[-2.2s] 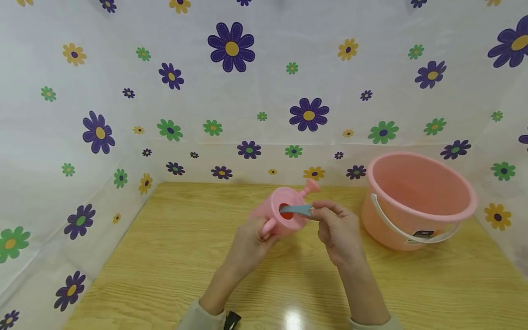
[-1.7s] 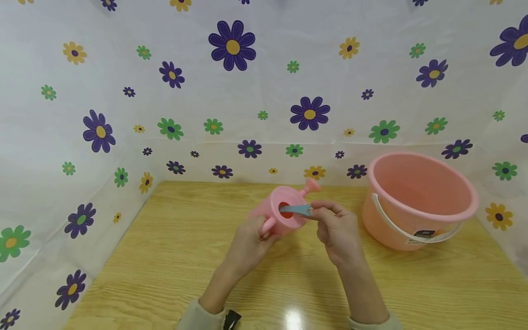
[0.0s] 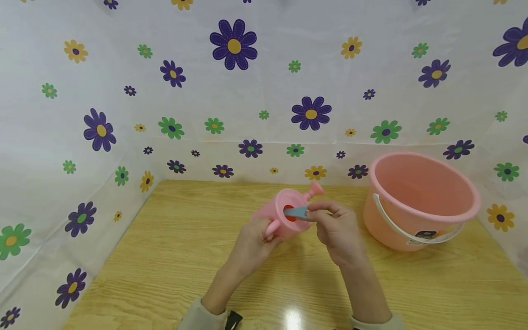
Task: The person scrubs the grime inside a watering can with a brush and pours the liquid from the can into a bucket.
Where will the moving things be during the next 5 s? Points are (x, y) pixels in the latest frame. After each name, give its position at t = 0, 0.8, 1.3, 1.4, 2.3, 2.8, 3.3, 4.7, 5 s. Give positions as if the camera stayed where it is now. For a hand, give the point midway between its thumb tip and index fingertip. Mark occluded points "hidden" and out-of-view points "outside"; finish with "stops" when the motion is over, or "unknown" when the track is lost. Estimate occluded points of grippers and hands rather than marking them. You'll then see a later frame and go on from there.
right hand: (296, 208) (298, 201) (291, 205) (294, 203) (294, 203) (297, 202) (294, 204) (289, 206) (283, 208)

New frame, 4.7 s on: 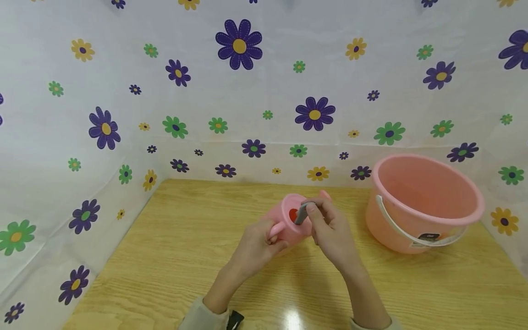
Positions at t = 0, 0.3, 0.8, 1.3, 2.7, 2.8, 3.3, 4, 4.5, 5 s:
right hand: (293, 206) (286, 208) (283, 208) (286, 214) (293, 204) (295, 202) (293, 204) (300, 199) stops

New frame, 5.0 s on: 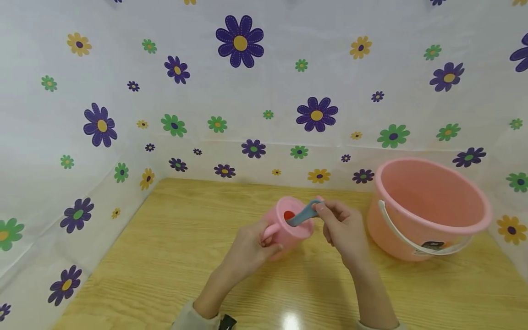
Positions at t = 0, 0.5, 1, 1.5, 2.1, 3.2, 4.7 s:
right hand: (303, 204) (305, 203) (294, 208) (288, 210) (287, 210) (291, 205) (304, 200)

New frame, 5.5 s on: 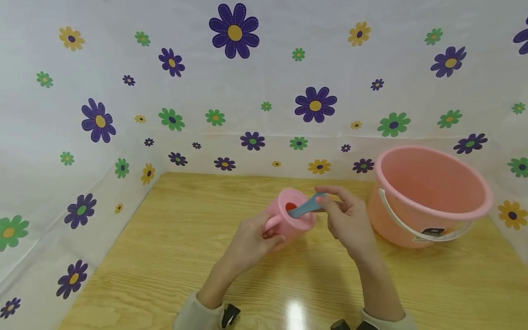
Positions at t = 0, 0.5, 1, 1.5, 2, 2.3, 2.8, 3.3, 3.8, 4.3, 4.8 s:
pink watering can: (287, 217) (286, 216) (285, 214) (280, 208) (277, 203) (271, 200) (269, 206) (268, 204) (270, 203) (266, 199) (270, 203)
small blue brush: (307, 206) (305, 210) (304, 209) (301, 204) (296, 202) (288, 202) (279, 210) (281, 207) (280, 195) (271, 186) (276, 193)
left hand: (271, 232) (270, 231) (268, 231) (267, 225) stops
right hand: (305, 192) (307, 197) (307, 199) (310, 195) (306, 195) (299, 201) (280, 207) (274, 211) (268, 193) (262, 187) (265, 191)

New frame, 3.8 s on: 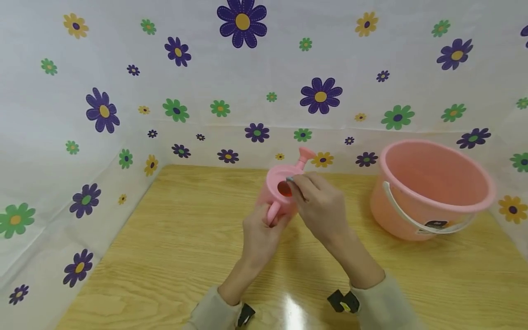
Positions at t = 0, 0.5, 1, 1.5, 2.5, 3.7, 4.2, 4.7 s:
pink watering can: (280, 193) (276, 190) (280, 193) (279, 193) (273, 191) (267, 189) stops
small blue brush: (292, 184) (284, 176) (289, 182) (286, 178) hidden hidden (264, 172) (266, 174)
left hand: (273, 215) (272, 212) (274, 215) (274, 215) (277, 211) (270, 211) (269, 206) (271, 202)
right hand: (280, 182) (274, 176) (277, 180) (276, 178) (265, 166) (263, 169) (262, 172) (262, 175)

